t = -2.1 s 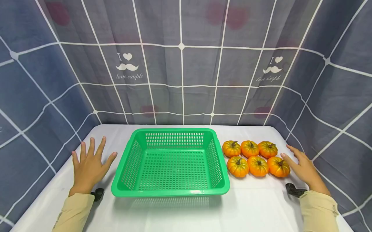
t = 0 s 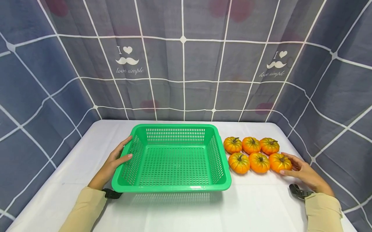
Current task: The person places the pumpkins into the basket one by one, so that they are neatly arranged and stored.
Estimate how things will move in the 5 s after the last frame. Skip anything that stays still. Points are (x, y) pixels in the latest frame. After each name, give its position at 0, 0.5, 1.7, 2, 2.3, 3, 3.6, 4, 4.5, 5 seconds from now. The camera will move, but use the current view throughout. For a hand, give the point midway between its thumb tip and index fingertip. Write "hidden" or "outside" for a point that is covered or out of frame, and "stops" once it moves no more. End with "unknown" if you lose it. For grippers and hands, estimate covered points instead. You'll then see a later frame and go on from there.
small orange pumpkin: (280, 163) (281, 160) (274, 151) (269, 150) (266, 150) (256, 148) (248, 149) (244, 149) (235, 146) (225, 142)
right hand: (282, 165) (283, 162) (278, 151) (273, 151) (268, 150) (258, 148) (250, 150) (245, 149) (237, 146) (226, 143)

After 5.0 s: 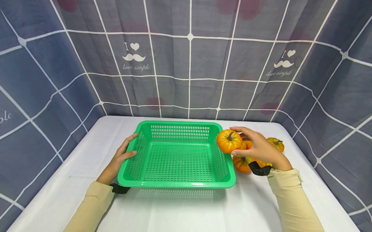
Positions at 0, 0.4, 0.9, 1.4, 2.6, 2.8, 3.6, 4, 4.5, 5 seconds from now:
small orange pumpkin: (229, 141) (222, 139) (213, 137) (201, 139) (180, 139) (178, 139) (166, 139) (163, 141) (160, 144) (158, 148)
right hand: (230, 142) (223, 138) (214, 136) (202, 139) (180, 139) (178, 140) (167, 139) (163, 141) (160, 144) (158, 148)

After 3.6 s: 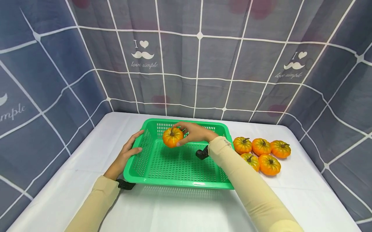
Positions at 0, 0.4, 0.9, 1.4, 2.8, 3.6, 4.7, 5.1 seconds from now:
small orange pumpkin: (173, 137) (169, 139) (166, 142) (164, 146) (161, 143) stops
right hand: (173, 137) (169, 139) (165, 142) (164, 146) (163, 140) (167, 132) (170, 130) (177, 132)

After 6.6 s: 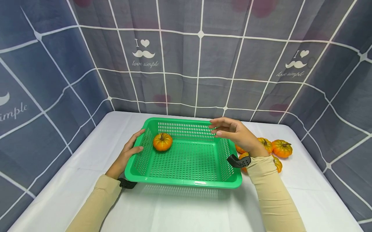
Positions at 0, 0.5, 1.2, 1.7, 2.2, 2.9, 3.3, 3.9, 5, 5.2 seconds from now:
right hand: (212, 129) (221, 132) (232, 135) (239, 138) (249, 143) (260, 148) (266, 151) (273, 155) (272, 163) (271, 163)

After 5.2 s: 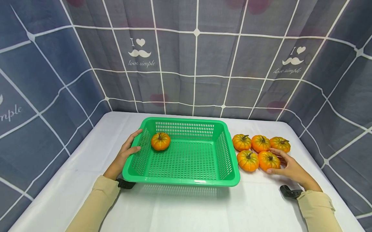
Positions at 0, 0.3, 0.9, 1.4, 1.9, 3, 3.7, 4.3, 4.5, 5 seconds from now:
small orange pumpkin: (269, 161) (269, 161) (270, 161) (272, 160) (272, 155) (260, 149) (250, 147) (239, 145) (235, 145) (227, 144)
right hand: (269, 161) (269, 162) (270, 162) (272, 161) (272, 157) (260, 150) (249, 148) (237, 146) (234, 145) (227, 145)

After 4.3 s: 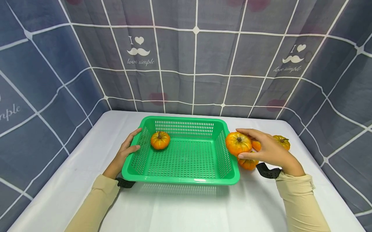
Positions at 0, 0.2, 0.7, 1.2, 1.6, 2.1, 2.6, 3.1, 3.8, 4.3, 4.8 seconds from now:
small orange pumpkin: (238, 144) (235, 144) (227, 143) (220, 143) (214, 143) (205, 144) (198, 144) (193, 143) (189, 139) (185, 140) (180, 139)
right hand: (237, 144) (233, 144) (226, 144) (218, 144) (212, 144) (205, 145) (196, 145) (192, 143) (187, 140) (182, 140) (178, 140)

